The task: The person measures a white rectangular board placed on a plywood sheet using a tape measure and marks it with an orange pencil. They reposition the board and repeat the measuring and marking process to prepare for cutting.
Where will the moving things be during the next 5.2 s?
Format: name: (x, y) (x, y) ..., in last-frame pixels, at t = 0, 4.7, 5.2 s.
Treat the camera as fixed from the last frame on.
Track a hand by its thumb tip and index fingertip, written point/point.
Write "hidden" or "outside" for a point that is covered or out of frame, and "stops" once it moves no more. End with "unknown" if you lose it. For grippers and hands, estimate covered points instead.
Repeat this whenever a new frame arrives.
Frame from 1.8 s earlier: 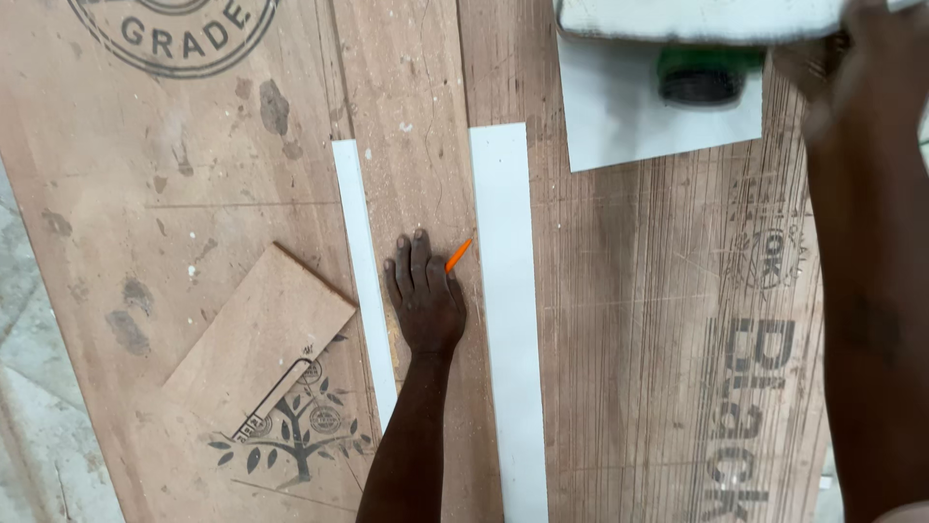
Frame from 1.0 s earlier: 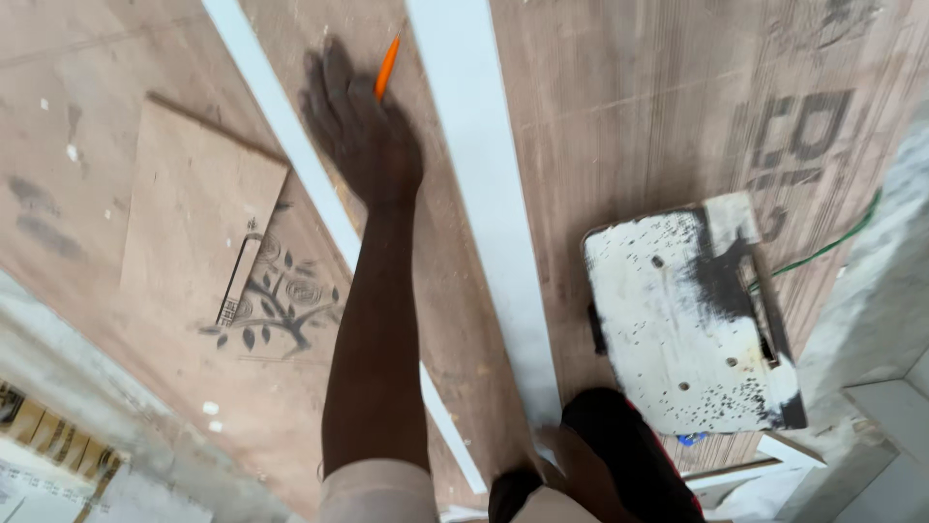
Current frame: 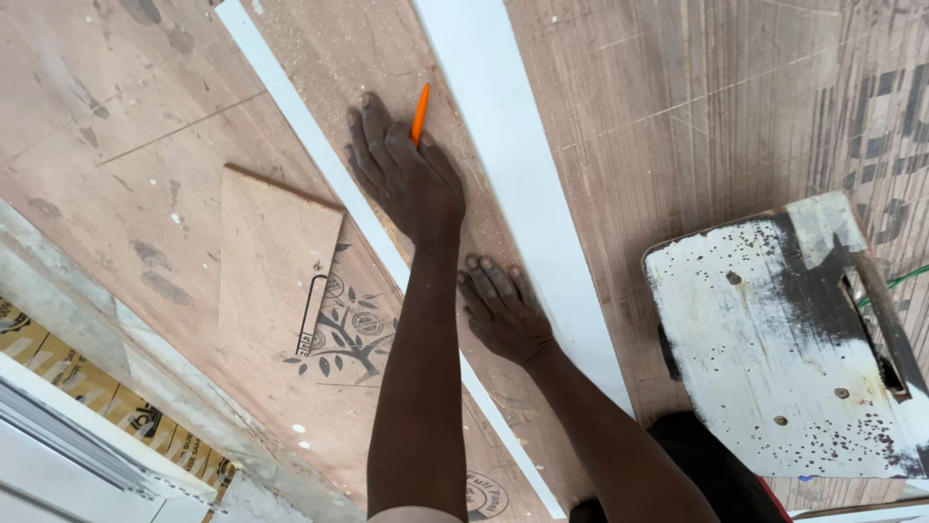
orange pencil: (420, 115) (572, 492) (548, 457)
long plywood plank: (406, 167) (605, 521) (577, 479)
left hand: (418, 136)/(406, 120) (575, 491)/(567, 491) unknown

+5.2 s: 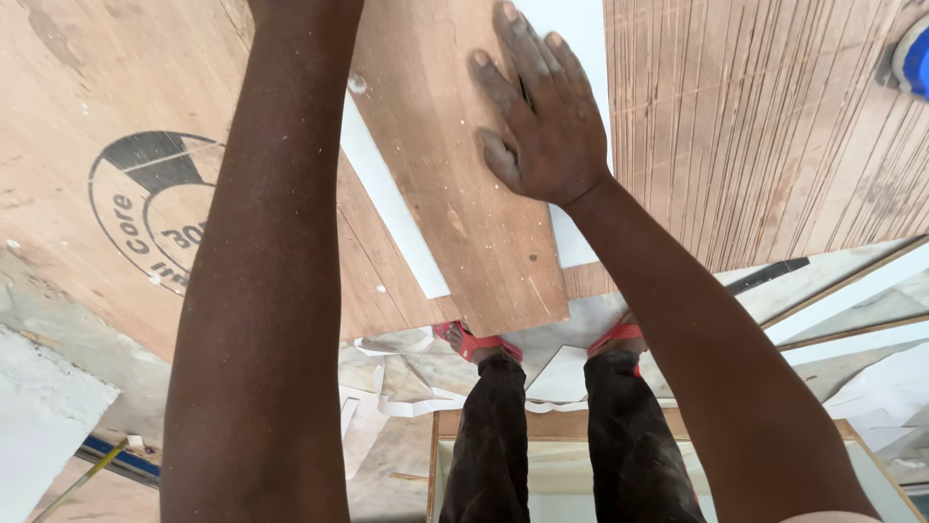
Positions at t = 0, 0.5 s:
orange pencil: (371, 57) outside

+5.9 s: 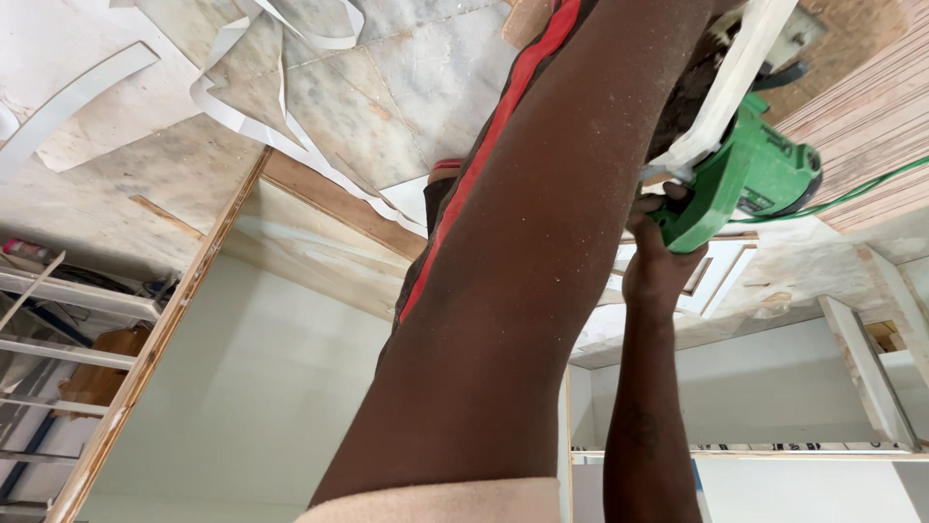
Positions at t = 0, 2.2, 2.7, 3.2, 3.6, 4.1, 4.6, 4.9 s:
green power saw with white base plate: (733, 131) hidden hidden hidden (800, 90) hidden hidden hidden
long white rectangular board: hidden (829, 30) (829, 30) (829, 30) (829, 30) (829, 30) (773, 43) (751, 41)
long plywood plank: (525, 22) (525, 22) (525, 22) (525, 22) (525, 22) outside outside outside

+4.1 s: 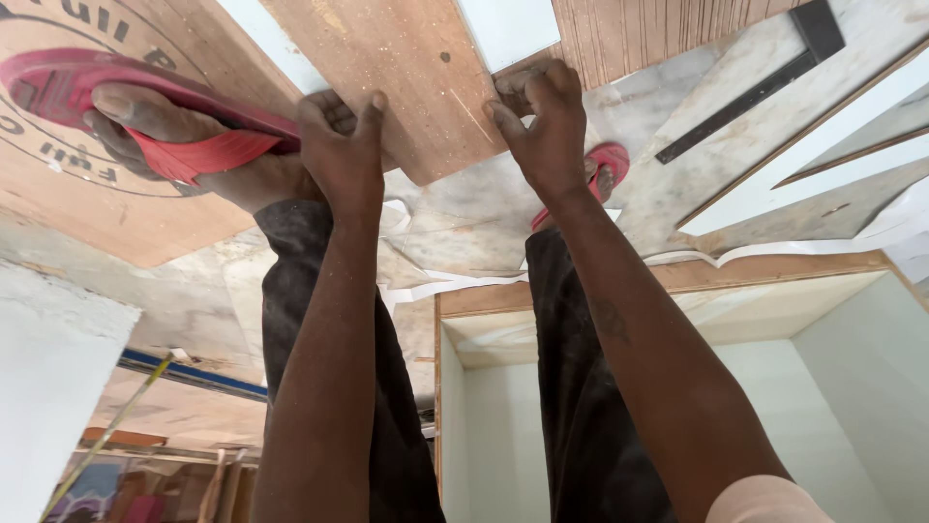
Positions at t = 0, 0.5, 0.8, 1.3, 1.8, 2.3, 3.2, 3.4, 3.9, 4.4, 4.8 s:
blue tape measure: hidden hidden hidden hidden hidden hidden hidden outside (548, 180) (519, 162) (422, 136)
long white rectangular board: (508, 29) (517, 34) (516, 39) (512, 41) (509, 37) (491, 36) stops
long plywood plank: (399, 73) (407, 72) (408, 75) (404, 78) (399, 71) (381, 77) outside stops
left hand: (378, 92)/(337, 91) (378, 101)/(349, 104) (378, 101)/(348, 103) (379, 100)/(350, 102) (378, 102)/(342, 101) (358, 114)/(282, 69) (447, 107)/(446, 90) (435, 113)/(433, 98) (556, 160)/(558, 148) (547, 193)/(522, 141) (443, 142)/(443, 117)
right hand: (490, 110)/(506, 93) (489, 110)/(507, 96) (487, 110)/(504, 94) (490, 106)/(504, 94) (494, 106)/(500, 94) (492, 121)/(480, 103) outside outside (564, 185)/(564, 178) (540, 166)/(548, 148) (558, 121)/(574, 107)

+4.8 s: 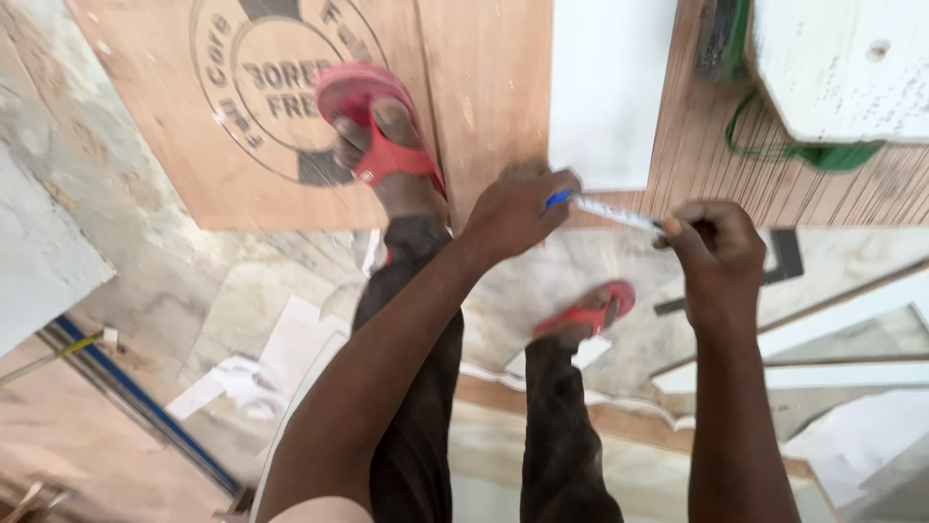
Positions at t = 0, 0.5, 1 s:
blue tape measure: (556, 199) (471, 113) (479, 84)
left hand: (568, 209)/(573, 193) (479, 114)/(476, 106) (483, 88)/(487, 72)
right hand: (665, 220)/(677, 216) outside outside

